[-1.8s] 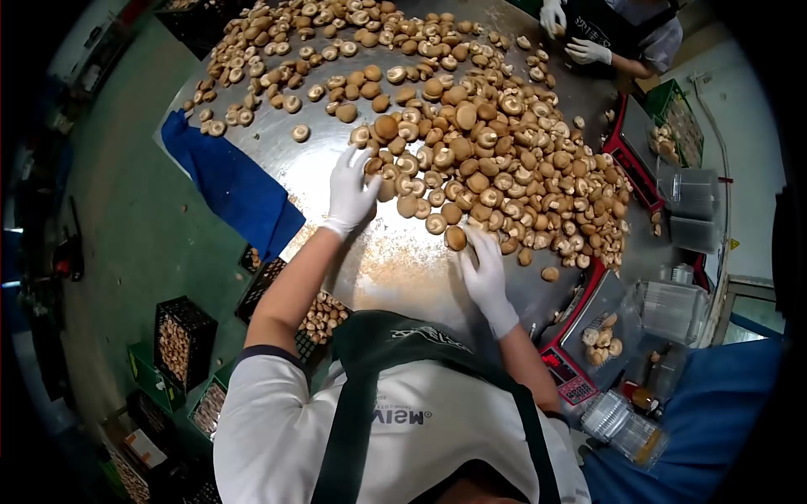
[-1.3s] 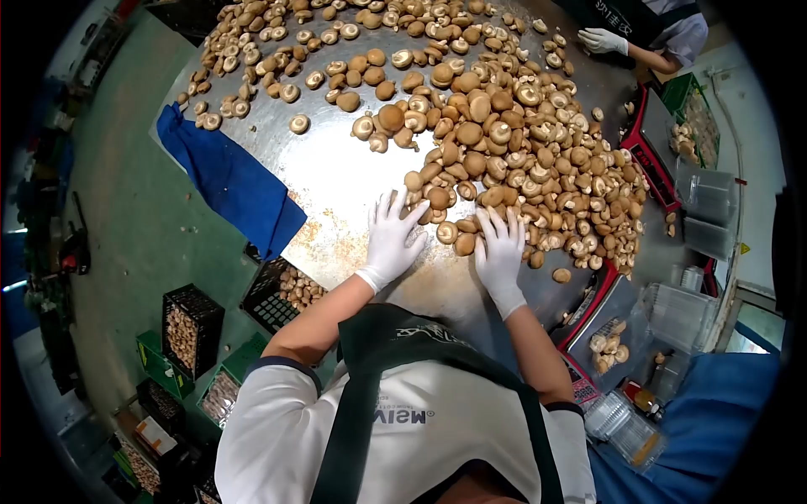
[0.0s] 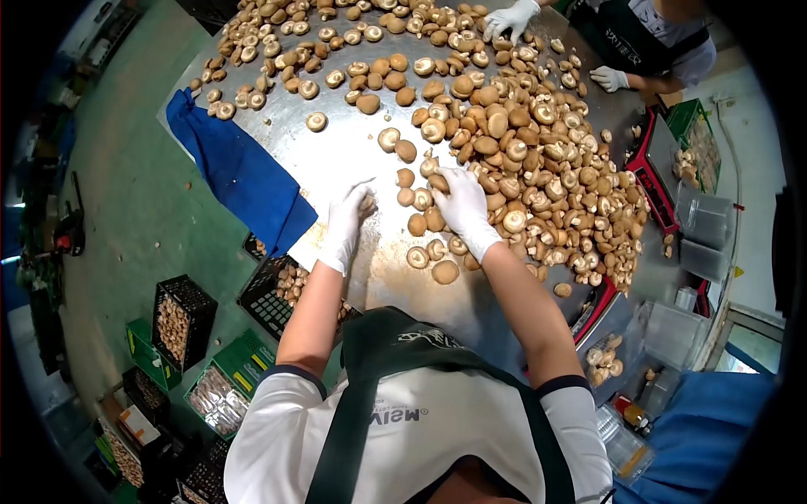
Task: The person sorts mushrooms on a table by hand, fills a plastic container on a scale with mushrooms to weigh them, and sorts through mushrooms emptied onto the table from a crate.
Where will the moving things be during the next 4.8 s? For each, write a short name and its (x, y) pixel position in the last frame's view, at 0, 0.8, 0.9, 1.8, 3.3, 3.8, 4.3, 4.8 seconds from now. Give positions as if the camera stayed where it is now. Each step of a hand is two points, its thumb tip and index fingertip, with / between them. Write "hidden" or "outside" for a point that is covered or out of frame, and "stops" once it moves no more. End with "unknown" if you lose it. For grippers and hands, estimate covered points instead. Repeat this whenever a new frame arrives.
handful of brown mushrooms: (436, 186) (432, 202) (429, 214) (499, 310) (606, 367) stops
small brown mushroom: hidden hidden hidden hidden hidden (471, 324) (435, 288) (237, 256)
left hand: (363, 186)/(371, 178) (440, 221)/(440, 179) (433, 232)/(426, 189) (365, 238)/(372, 219) (462, 309)/(468, 295) (480, 308)/(491, 313) (442, 271)/(453, 269) (222, 244)/(235, 229)
right hand: (435, 190)/(440, 171) (444, 223)/(456, 192) (430, 226)/(442, 193) (533, 305)/(498, 299) (552, 267)/(557, 262) (493, 357)/(495, 340) (609, 488)/(636, 464) outside

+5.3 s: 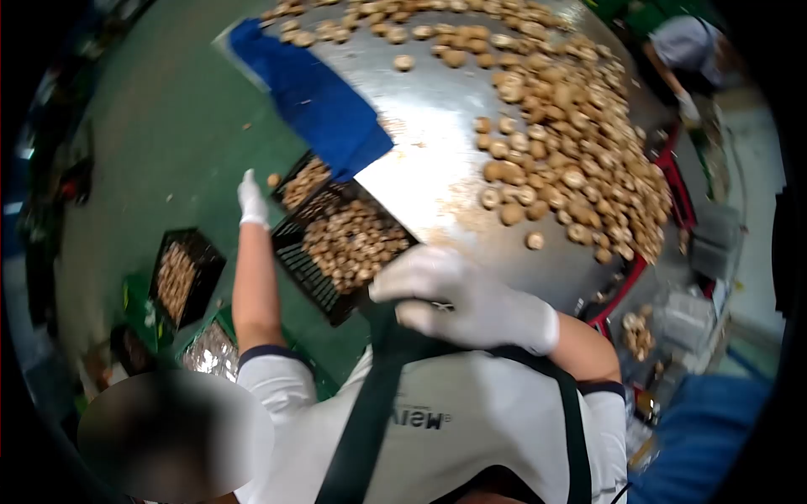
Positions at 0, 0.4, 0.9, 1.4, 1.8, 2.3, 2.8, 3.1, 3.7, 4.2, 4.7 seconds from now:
round brown mushroom: hidden (522, 217) (524, 217) (536, 219) (529, 221) (550, 273) (652, 330) hidden hidden hidden hidden
round brown mushroom: hidden (540, 211) (542, 208) (571, 233) (566, 240) (579, 275) (645, 364) (643, 339) hidden hidden hidden
round brown mushroom: hidden hidden hidden hidden hidden hidden hidden hidden hidden (575, 171) (539, 250)
left hand: (248, 169)/(251, 175) (444, 153)/(438, 128) (520, 232)/(527, 206) (527, 211)/(534, 203) (524, 197)/(550, 224) (562, 255)/(561, 271) (646, 341)/(666, 319) (628, 344)/(656, 326) (523, 224)/(533, 203) (576, 173)/(581, 163) (549, 232)/(551, 237)
right hand: (404, 319)/(386, 296) (516, 251)/(515, 238) (541, 220)/(545, 199) (583, 240)/(575, 219) (580, 246)/(568, 224) (575, 279)/(584, 262) (638, 365)/(654, 365) (638, 342)/(655, 335) (574, 228)/(590, 209) (600, 249)/(616, 235) (584, 243)/(598, 228)

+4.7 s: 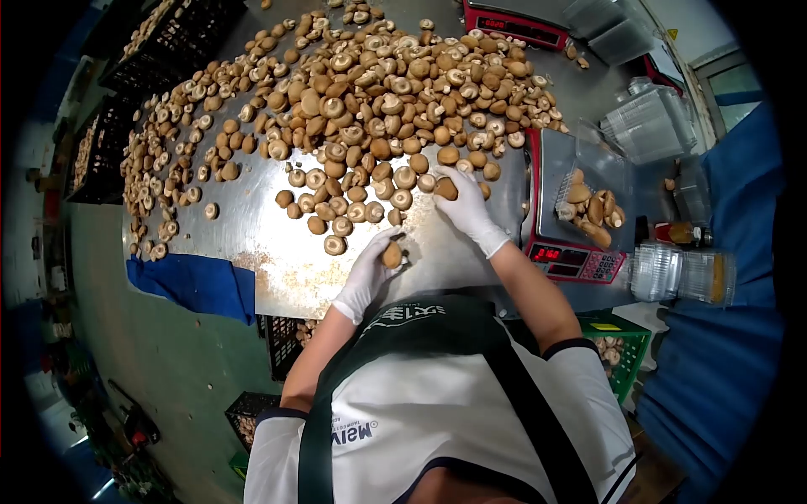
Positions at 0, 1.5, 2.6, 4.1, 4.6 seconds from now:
round brown mushroom: (392, 255) (457, 264) (603, 192) hidden hidden
round brown mushroom: (445, 189) (500, 267) (650, 243) hidden hidden
left hand: (384, 234)/(398, 229) (446, 266)/(466, 261) (609, 199)/(607, 175) (436, 248)/(440, 238) (445, 255)/(445, 242)
right hand: (438, 197)/(439, 169) (519, 249)/(487, 248) (653, 236)/(662, 222) (602, 189)/(605, 175) (481, 243)/(485, 220)

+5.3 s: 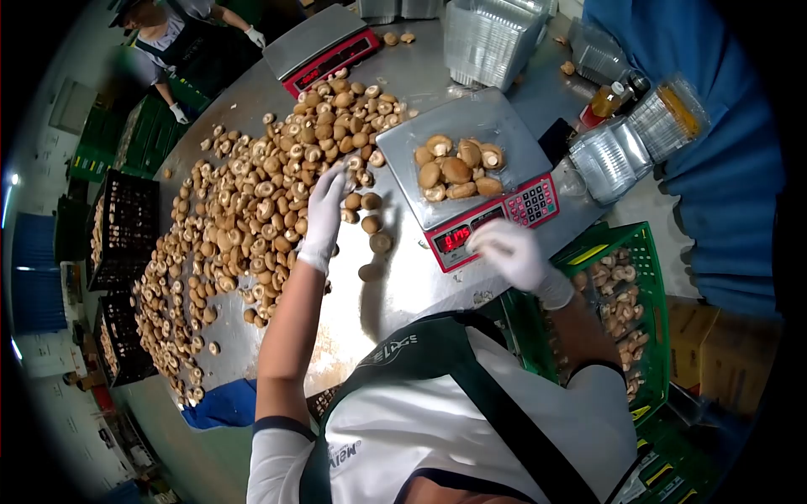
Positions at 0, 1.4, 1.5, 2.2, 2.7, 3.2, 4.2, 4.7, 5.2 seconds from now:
clear plastic clamshell container: (459, 168) (450, 174) (449, 178) (449, 178) (627, 358) (592, 391) hidden hidden hidden
clear plastic clamshell container: hidden hidden hidden hidden hidden hidden (478, 44) (448, 168) (375, 190)
left hand: (338, 175)/(346, 165) (411, 216)/(412, 214) (371, 239)/(384, 236) (376, 119)/(371, 104) (508, 308)/(529, 282) (394, 331)/(397, 313) (332, 317)/(325, 306) (282, 313)/(276, 305) (215, 339)/(206, 339)
right hand: (484, 246)/(476, 246) (512, 175)/(515, 157) (540, 188)/(538, 172) (524, 217)/(519, 207) (627, 358)/(621, 346) (620, 370)/(638, 365) (513, 10)/(518, 11) (499, 193)/(497, 188) (330, 204)/(312, 188)

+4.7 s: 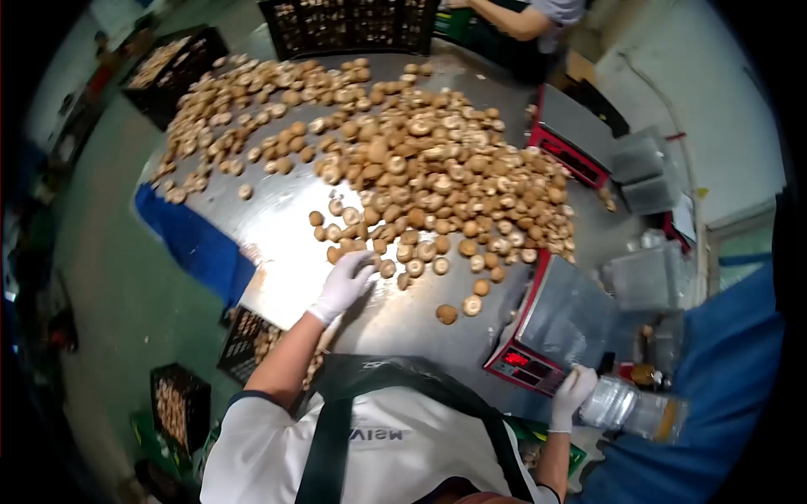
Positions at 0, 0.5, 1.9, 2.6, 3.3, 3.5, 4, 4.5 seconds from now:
clear plastic clamshell container: (577, 334) (565, 307) stops
black plastic crate: (351, 23) (351, 23) (351, 23) (351, 23) (351, 23) (321, 20) (338, 38) (365, 75)
heap of brown mushrooms: (448, 170) (448, 170) (394, 175) (396, 223) stops
left hand: (371, 269)/(369, 255) (269, 197)/(260, 184) (370, 123)/(370, 114) (325, 138)/(328, 128) (233, 176)/(224, 174) (234, 174)/(227, 172) (233, 177)/(225, 170) (230, 186)/(236, 177)
right hand: (573, 371)/(575, 367) (515, 269)/(520, 246) (393, 123)/(395, 126) (426, 113)/(423, 110) (376, 12)/(376, 4) outside (349, 100)/(347, 70) (376, 179)/(372, 167)

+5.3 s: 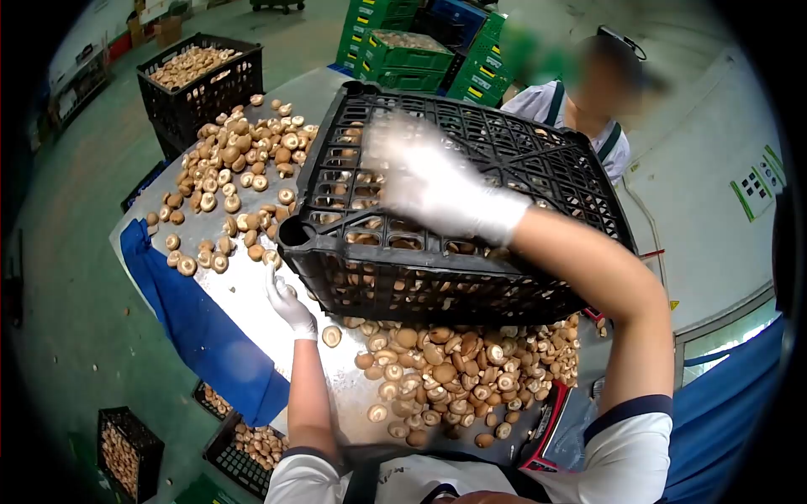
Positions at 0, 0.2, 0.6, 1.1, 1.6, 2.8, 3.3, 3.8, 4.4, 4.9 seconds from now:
black plastic crate: (454, 208) (454, 208) (454, 208) (454, 208) (454, 208) (453, 196) (404, 188) (413, 167) (460, 83) (460, 83)
right hand: (383, 172)/(369, 122) (494, 114)/(469, 83) (610, 193)/(596, 180) (594, 276)/(591, 271) (651, 284)/(653, 266) (597, 265)/(578, 251) (562, 237)/(548, 213) (530, 270)/(543, 245) (520, 276)/(537, 250) (477, 286)/(498, 254)

